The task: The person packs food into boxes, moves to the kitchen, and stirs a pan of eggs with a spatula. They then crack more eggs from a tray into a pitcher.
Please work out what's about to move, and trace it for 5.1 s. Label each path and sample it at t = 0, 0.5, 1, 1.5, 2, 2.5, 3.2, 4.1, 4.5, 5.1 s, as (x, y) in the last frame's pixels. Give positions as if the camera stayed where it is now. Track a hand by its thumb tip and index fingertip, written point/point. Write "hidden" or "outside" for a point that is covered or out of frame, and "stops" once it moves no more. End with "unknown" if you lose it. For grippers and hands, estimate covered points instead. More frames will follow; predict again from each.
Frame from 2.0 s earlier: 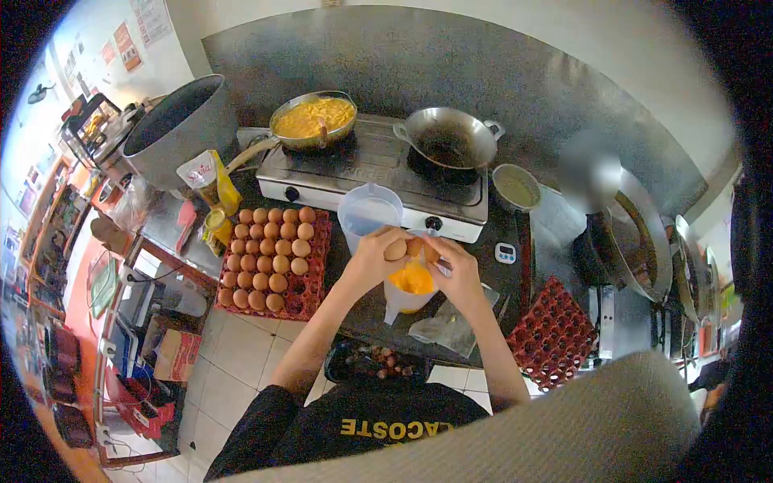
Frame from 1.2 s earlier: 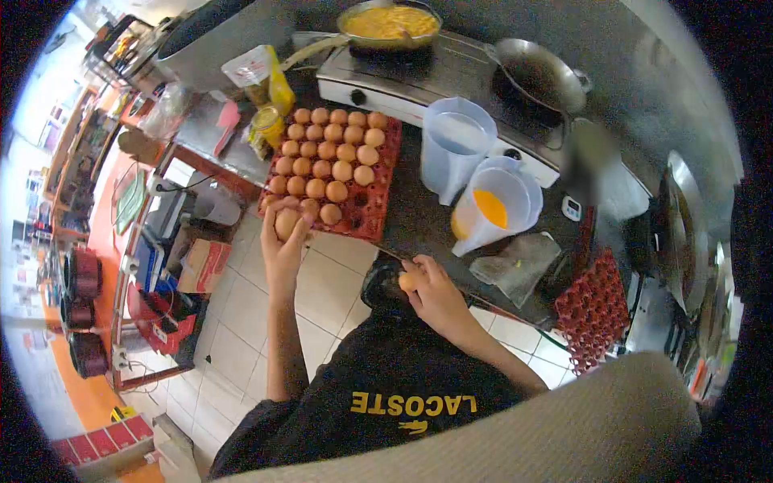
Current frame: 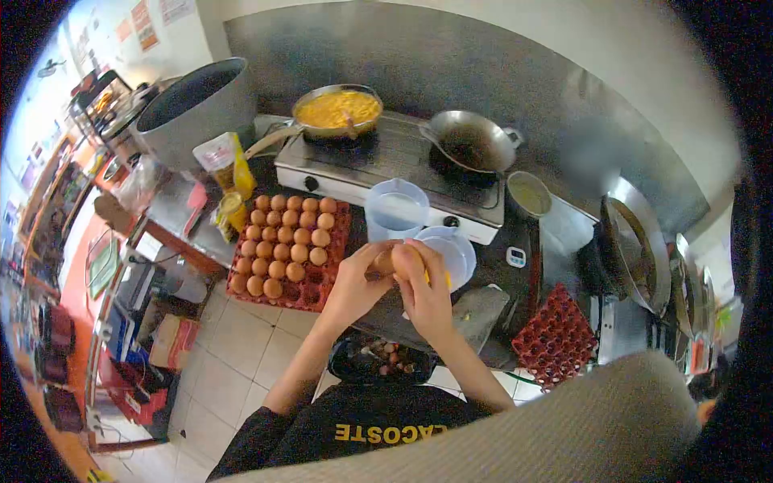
brown egg: (385, 261) (421, 248) (423, 248) (424, 251) (254, 285) (236, 328) (392, 260) (415, 247) (413, 245) (244, 312)
brown egg: (406, 258) (447, 248) (447, 247) (449, 251) (353, 351) hidden hidden hidden hidden hidden
brown egg: (318, 256) (318, 256) (318, 256) (318, 256) (318, 256) (319, 237) (419, 254) (443, 248) (449, 248) (351, 352)
left hand: (397, 276)/(396, 242) (439, 261)/(440, 234) (433, 257)/(435, 236) (436, 260)/(437, 235) (274, 278)/(259, 266) (252, 334)/(226, 316) (402, 279)/(401, 244) (431, 255)/(432, 235) (431, 255)/(430, 231) (255, 310)/(244, 297)
right hand: (400, 277)/(412, 246) (453, 253)/(450, 243) (446, 264)/(451, 239) (450, 263)/(453, 237) (358, 361)/(349, 338) (314, 260)/(313, 244) (403, 271)/(416, 242) (449, 263)/(451, 238) (447, 263)/(455, 238) (335, 313)/(331, 302)

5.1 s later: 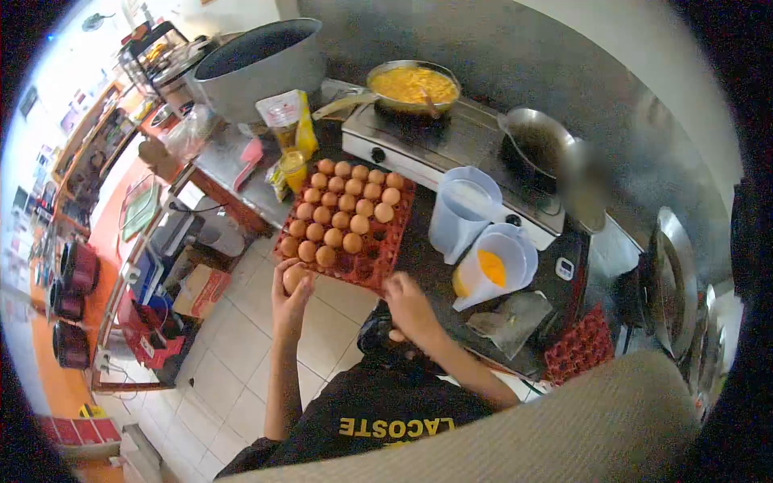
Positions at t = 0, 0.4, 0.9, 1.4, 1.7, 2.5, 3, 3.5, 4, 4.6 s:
brown egg: (296, 279) (290, 286) (445, 245) (497, 237) (499, 239) (334, 268) (302, 292) (438, 244) (492, 244) (490, 244)
brown egg: (351, 243) (352, 242) (477, 258) (519, 243) (521, 243) (402, 336) hidden hidden hidden hidden
brown egg: (384, 213) (384, 213) (384, 213) (384, 213) (384, 213) (384, 213) (388, 197) (477, 254) (515, 248) (513, 249)
left hand: (309, 278)/(298, 263) (305, 297)/(289, 272) (451, 262)/(453, 229) (510, 255)/(516, 228) (510, 253)/(518, 227) (352, 269)/(342, 253) (315, 299)/(296, 276) (445, 263)/(446, 228) (506, 262)/(516, 232) (498, 257)/(506, 234)
right hand: (388, 293)/(386, 281) (350, 244)/(355, 231) (463, 269)/(487, 239) (515, 254)/(525, 236) (521, 259)/(530, 236) (408, 334)/(414, 309) (381, 213)/(378, 199) (457, 265)/(471, 237) (513, 258)/(522, 241) (508, 266)/(520, 238)

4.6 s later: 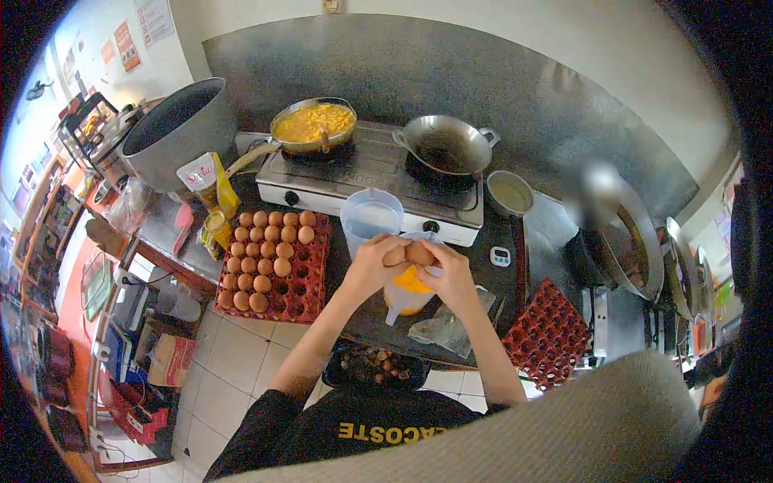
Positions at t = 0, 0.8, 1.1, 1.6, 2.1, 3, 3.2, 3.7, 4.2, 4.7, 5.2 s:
brown egg: (394, 255) (353, 253) (236, 308) (217, 354) (272, 299) (404, 245) (416, 246) (416, 248) (416, 246) (407, 282) (360, 367)
brown egg: (419, 254) (419, 257) (337, 357) hidden hidden hidden hidden hidden hidden hidden hidden
brown egg: (257, 302) (257, 302) (256, 301) (254, 299) (295, 276) (434, 256) (444, 256) (437, 258) (433, 265) (425, 320) (425, 307)
left hand: (406, 265)/(407, 242) (377, 258)/(368, 236) (247, 301)/(242, 293) (232, 356)/(212, 342) (282, 311)/(269, 287) (405, 261)/(404, 226) (413, 260)/(418, 233) (411, 260)/(416, 235) (409, 257)/(417, 229) (300, 265)/(303, 244) (258, 289)/(261, 271)
right hand: (418, 270)/(423, 241) (410, 277)/(423, 246) (344, 371)/(335, 345) (258, 313)/(249, 295) (293, 279)/(298, 262) (424, 258)/(429, 239) (422, 261)/(429, 234) (419, 267)/(425, 234) (425, 268)/(426, 233) (420, 296)/(416, 282) (364, 367)/(371, 360)

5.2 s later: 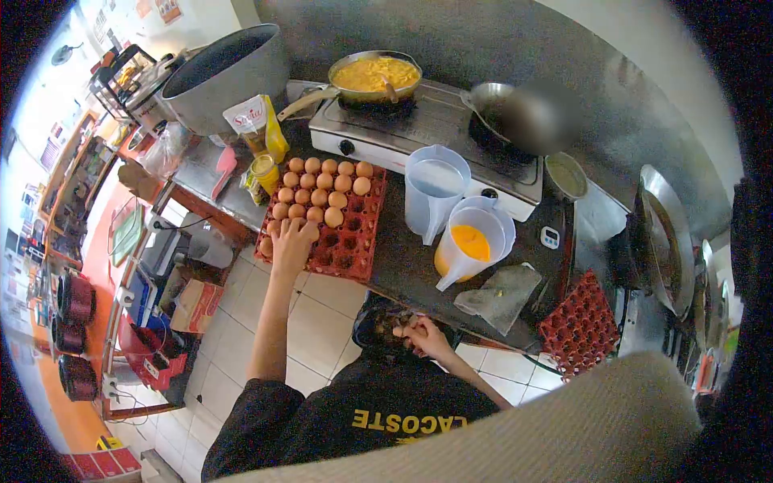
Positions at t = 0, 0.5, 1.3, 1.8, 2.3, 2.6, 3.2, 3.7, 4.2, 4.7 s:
brown egg: (492, 278) (502, 258) (514, 237) (509, 236) (468, 302) (469, 291) (470, 264) (526, 225) (495, 225) (487, 223)
brown egg: (307, 233) (453, 232) (490, 221) (488, 215) (453, 267) (402, 326) hidden hidden hidden hidden
brown egg: (285, 249) (285, 249) (285, 249) (285, 249) (285, 249) (284, 249) (402, 215) (478, 218) (470, 223) (462, 222)
left hand: (305, 239)/(311, 220) (454, 248)/(461, 216) (485, 234)/(485, 211) (482, 224)/(490, 199) (348, 224)/(351, 200) (289, 257)/(292, 239) (411, 232)/(402, 199) (485, 235)/(482, 206) (486, 235)/(490, 209) (473, 233)/(480, 209)
right hand: (405, 331)/(412, 325) (483, 271)/(497, 245) (496, 236)/(504, 216) (496, 236)/(503, 205) (465, 282)/(459, 257) (402, 333)/(409, 316) (461, 279)/(482, 240) (517, 235)/(536, 211) (496, 231)/(499, 215) (485, 243)/(491, 210)

